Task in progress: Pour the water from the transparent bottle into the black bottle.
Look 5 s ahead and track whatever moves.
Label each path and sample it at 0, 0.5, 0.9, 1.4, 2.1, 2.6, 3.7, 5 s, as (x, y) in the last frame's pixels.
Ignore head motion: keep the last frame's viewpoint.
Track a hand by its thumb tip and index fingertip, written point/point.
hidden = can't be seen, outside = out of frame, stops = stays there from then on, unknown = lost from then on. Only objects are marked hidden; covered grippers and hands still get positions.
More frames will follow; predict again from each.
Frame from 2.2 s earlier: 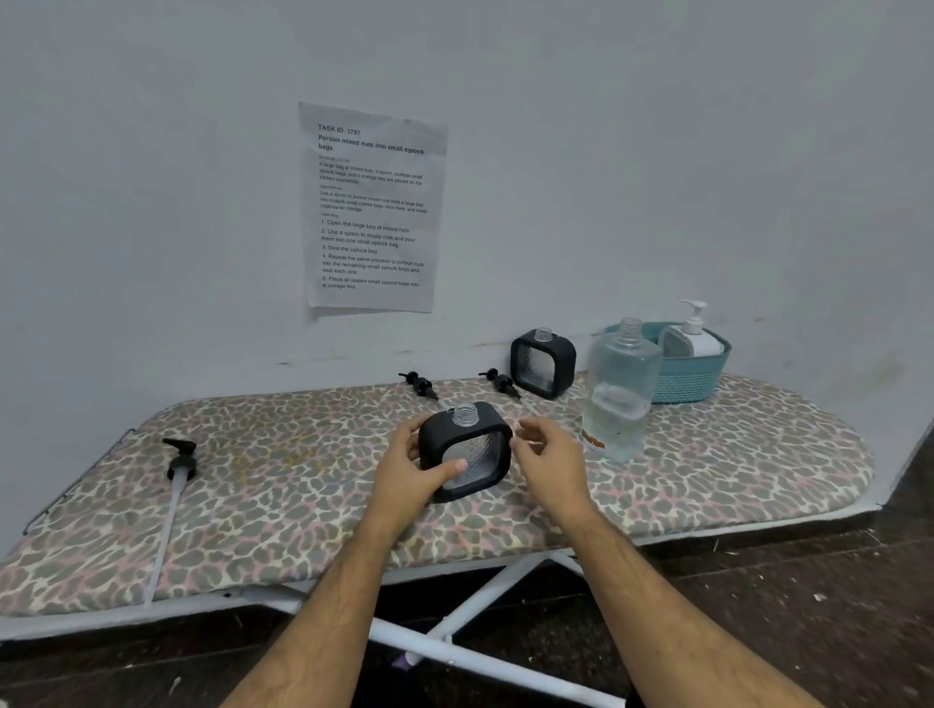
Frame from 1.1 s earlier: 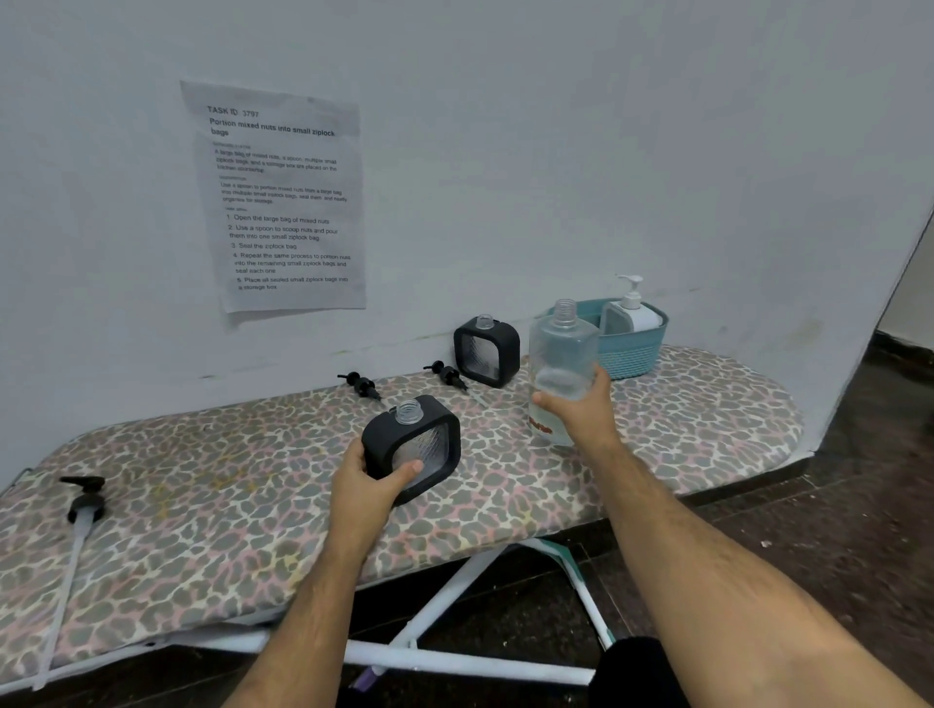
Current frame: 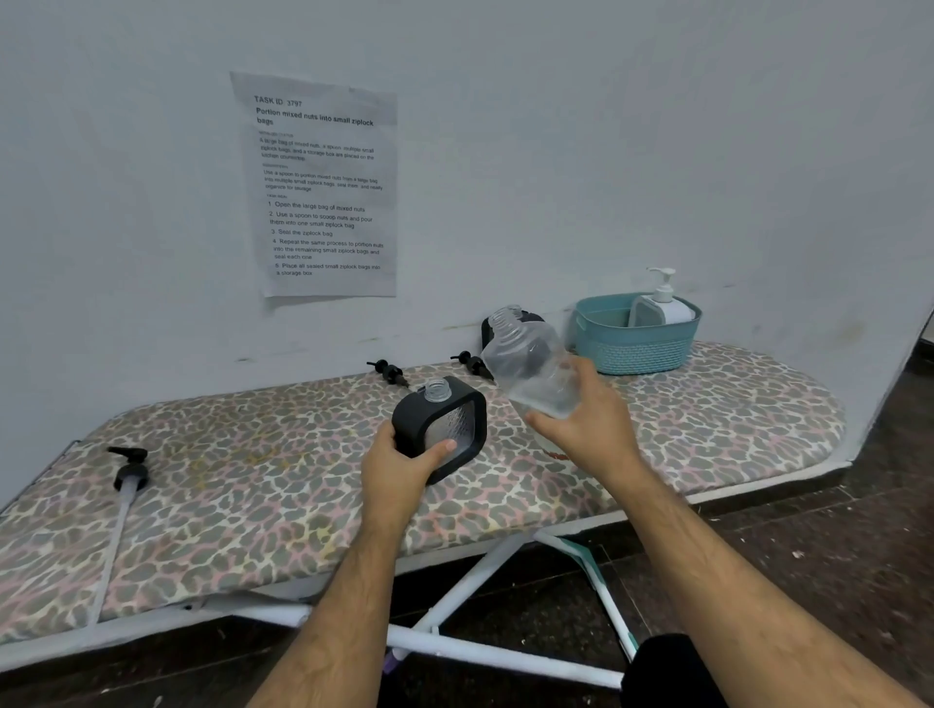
black square bottle: (441, 428) (437, 428) (420, 425) stops
transparent plastic bottle: (536, 374) (525, 397) (508, 393) (507, 380) (505, 372) (505, 368) stops
left hand: (453, 440)/(421, 416) (434, 442)/(410, 407) (431, 436)/(395, 407) (438, 436)/(399, 404) (439, 436)/(398, 402) (438, 437)/(398, 402) (431, 436)/(400, 403) (426, 437)/(400, 400)
right hand: (525, 413)/(554, 366) (523, 434)/(551, 369) (515, 424)/(525, 359) (522, 409)/(518, 355) (537, 392)/(512, 342) (538, 378)/(508, 333) (542, 367)/(502, 329) (540, 367)/(502, 328)

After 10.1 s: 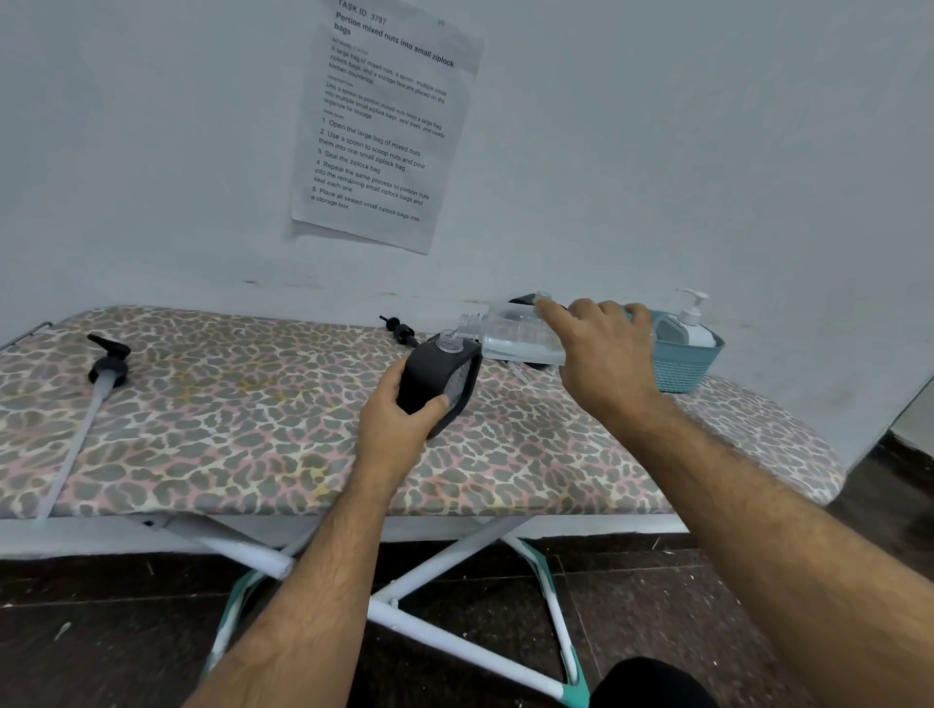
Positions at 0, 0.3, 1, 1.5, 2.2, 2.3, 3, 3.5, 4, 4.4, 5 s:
left hand: (445, 396)/(423, 354) (441, 397)/(421, 353) (446, 394)/(407, 354) stops

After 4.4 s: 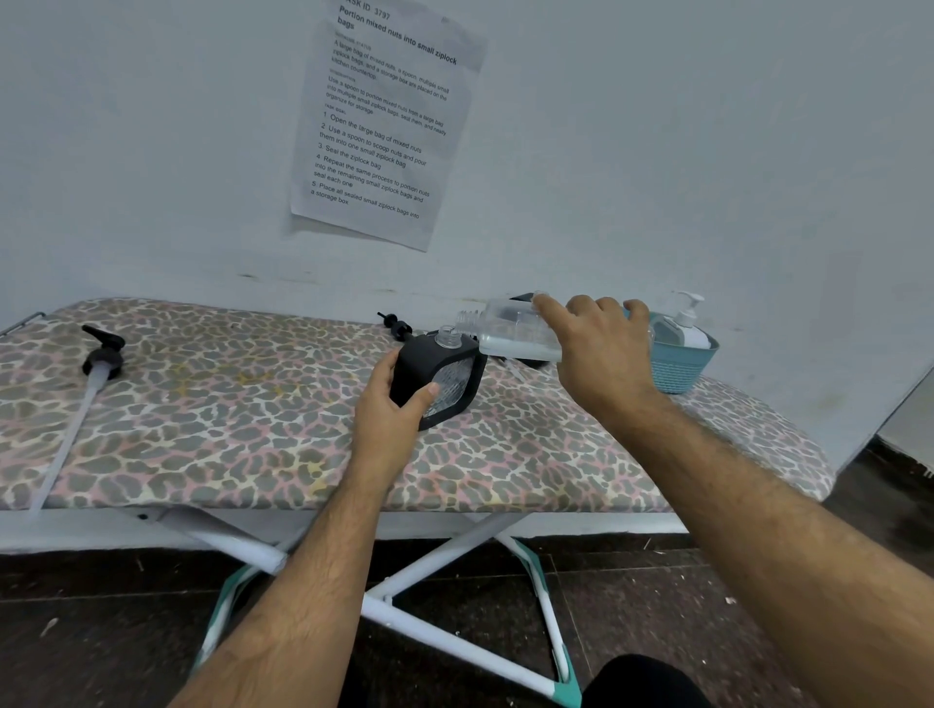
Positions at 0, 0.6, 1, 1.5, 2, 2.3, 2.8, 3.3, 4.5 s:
transparent plastic bottle: (534, 331) (534, 331) (534, 330) (534, 331) (534, 330) (534, 330) (533, 333) (537, 351) (562, 376)
right hand: (574, 341)/(544, 293) (575, 341)/(545, 292) (577, 342)/(544, 292) (578, 341)/(545, 292) (573, 341)/(543, 292) (574, 340)/(543, 291) (574, 346)/(545, 295) (573, 372)/(553, 321) (534, 384)/(585, 356)

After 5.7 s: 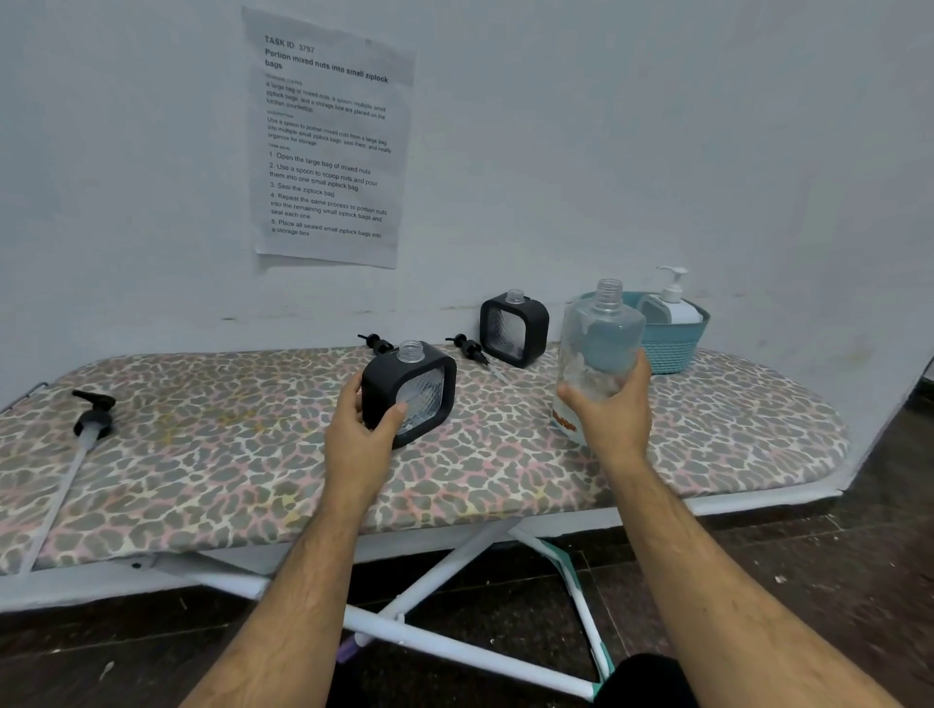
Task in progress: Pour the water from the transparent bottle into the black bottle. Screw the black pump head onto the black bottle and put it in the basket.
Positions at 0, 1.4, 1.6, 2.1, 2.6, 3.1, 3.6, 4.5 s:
black pump head: (379, 345) (379, 345) (379, 345) (386, 350) (378, 336) (359, 264) (383, 239) (415, 330)
left hand: (401, 399)/(362, 365) (356, 350)/(356, 358) (358, 337)/(355, 347) (389, 323)/(377, 355) (386, 330)/(381, 344) (364, 262)/(364, 273) (385, 240)/(379, 247) (421, 337)/(414, 332)
right hand: (555, 381)/(632, 346) (453, 367)/(451, 355) (453, 368)/(445, 360) (454, 368)/(442, 358) (451, 369)/(436, 360) stops

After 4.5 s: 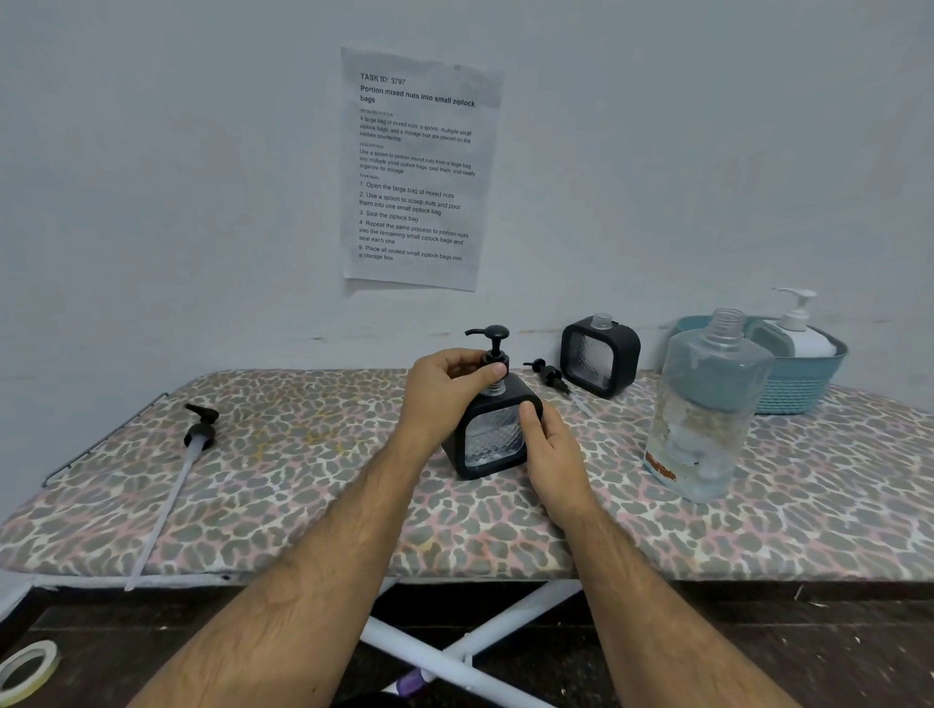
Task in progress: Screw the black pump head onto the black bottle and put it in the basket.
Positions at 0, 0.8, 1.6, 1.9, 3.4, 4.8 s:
left hand: (500, 368)/(494, 361) (486, 371)/(504, 373) (477, 376)/(475, 343) (518, 380)/(496, 336) (515, 377)/(479, 341) (518, 375)/(481, 379)

